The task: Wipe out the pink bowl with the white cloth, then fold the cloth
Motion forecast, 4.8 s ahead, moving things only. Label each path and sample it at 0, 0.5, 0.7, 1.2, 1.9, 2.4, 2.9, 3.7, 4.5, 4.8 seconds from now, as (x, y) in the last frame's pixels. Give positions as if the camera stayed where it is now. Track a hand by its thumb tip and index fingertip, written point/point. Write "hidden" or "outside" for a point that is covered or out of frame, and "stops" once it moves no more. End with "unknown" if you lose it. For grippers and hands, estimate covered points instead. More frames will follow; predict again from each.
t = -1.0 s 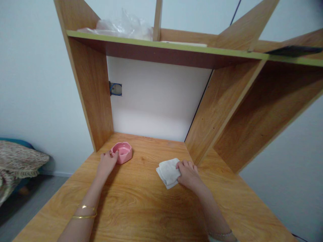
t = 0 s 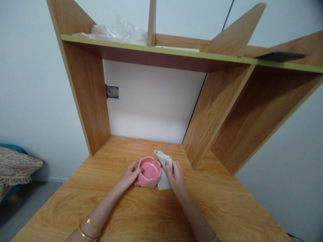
pink bowl: (149, 172) (150, 175) (152, 176) (155, 170) (155, 176) (154, 176) (153, 172) (153, 180) (153, 172) (154, 177)
white cloth: (165, 169) (160, 171) (162, 174) (165, 174) (166, 173) (164, 175) (162, 175) (163, 178) stops
left hand: (143, 168)/(143, 161) (148, 175)/(149, 160) (151, 178)/(152, 161) (157, 185)/(146, 160) (153, 187)/(147, 162) (154, 182)/(145, 159) (155, 184)/(145, 162) (151, 184)/(148, 163) (153, 183)/(143, 159) (149, 188)/(147, 159)
right hand: (166, 166)/(164, 167) (160, 170)/(163, 162) (160, 172)/(163, 160) (165, 169)/(167, 159) (166, 170)/(171, 155) (165, 171)/(167, 158) (163, 169)/(170, 157) (163, 174)/(166, 157) (163, 170)/(171, 157) (164, 172)/(169, 155)

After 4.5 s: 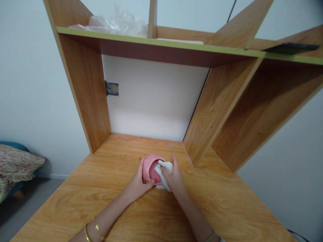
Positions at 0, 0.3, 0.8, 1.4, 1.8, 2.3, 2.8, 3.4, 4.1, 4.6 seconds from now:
pink bowl: (154, 169) (155, 175) (155, 169) (154, 171) (154, 177) (156, 167) (154, 168) (154, 177) (155, 168) (154, 175)
left hand: (154, 180)/(144, 157) (150, 185)/(148, 157) (156, 182)/(143, 157) (154, 183)/(148, 160) (150, 185)/(147, 160) (154, 178)/(142, 156) (154, 179)/(145, 160) (152, 185)/(147, 160) (156, 181)/(144, 159) (153, 183)/(146, 159)

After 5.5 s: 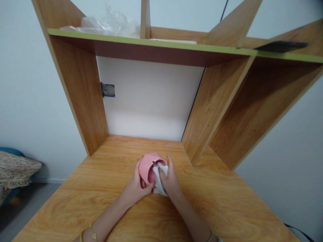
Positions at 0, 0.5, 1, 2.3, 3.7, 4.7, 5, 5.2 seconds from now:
pink bowl: (151, 169) (153, 176) (151, 176) (154, 177) (140, 161) (166, 160) (177, 159) (179, 160)
white cloth: (159, 179) (162, 178) (160, 180) (162, 179) (152, 188) (152, 192) stops
left hand: (153, 182)/(141, 158) (151, 187)/(144, 159) (151, 183)/(145, 160) (151, 187)/(146, 161) (134, 162)/(132, 159) (149, 176)/(147, 162) (146, 175)/(147, 178) (146, 176)/(142, 182)
right hand: (161, 170)/(167, 155) (164, 169)/(171, 151) (162, 172)/(165, 155) (165, 170)/(172, 152) (165, 170)/(164, 171) (175, 164)/(175, 152) (187, 164)/(185, 154) (187, 164)/(185, 156)

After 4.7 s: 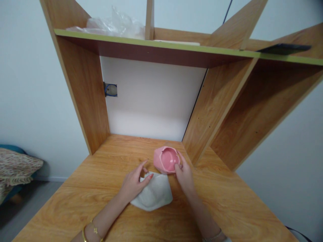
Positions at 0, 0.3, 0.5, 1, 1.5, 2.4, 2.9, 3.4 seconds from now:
pink bowl: (167, 160) (178, 160) stops
white cloth: (153, 192) (153, 192) (152, 191) (151, 191) (151, 191) (164, 187) (168, 187) (172, 188)
left hand: (150, 176)/(148, 162) (148, 174)/(148, 178) (147, 175)/(143, 181) (146, 179)/(141, 183) (143, 184)/(143, 186) (148, 182)/(151, 171) (151, 180)/(154, 176) (153, 186)/(154, 182)
right hand: (176, 164)/(176, 152) (187, 164)/(186, 155) (188, 164)/(186, 157) (188, 163)/(185, 160) (179, 158)/(176, 155) (170, 177)/(173, 182) (181, 174)/(184, 179) (183, 187)/(191, 194)

